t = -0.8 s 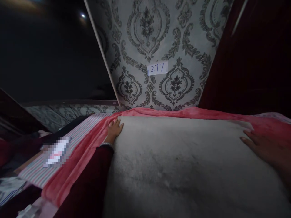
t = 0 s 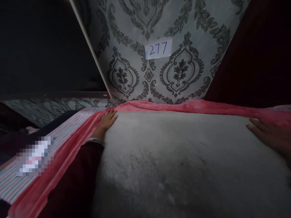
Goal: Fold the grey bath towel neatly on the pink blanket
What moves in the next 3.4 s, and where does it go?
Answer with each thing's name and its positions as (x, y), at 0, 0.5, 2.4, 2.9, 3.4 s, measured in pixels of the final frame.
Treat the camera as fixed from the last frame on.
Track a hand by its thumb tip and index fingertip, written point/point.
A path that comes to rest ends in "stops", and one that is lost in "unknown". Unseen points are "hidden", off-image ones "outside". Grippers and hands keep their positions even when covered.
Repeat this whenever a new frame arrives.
grey bath towel: (186, 167) (177, 179) (202, 211) (185, 195) (163, 176)
left hand: (115, 115)/(115, 111) (125, 120)/(122, 116) outside (112, 188)/(113, 164) unknown

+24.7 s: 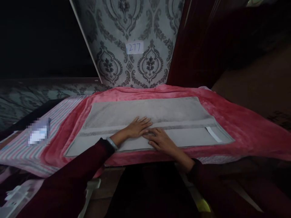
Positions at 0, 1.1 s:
left hand: (149, 130)/(152, 124) (115, 116)/(116, 110)
right hand: (148, 142)/(142, 137) (126, 143)/(120, 135)

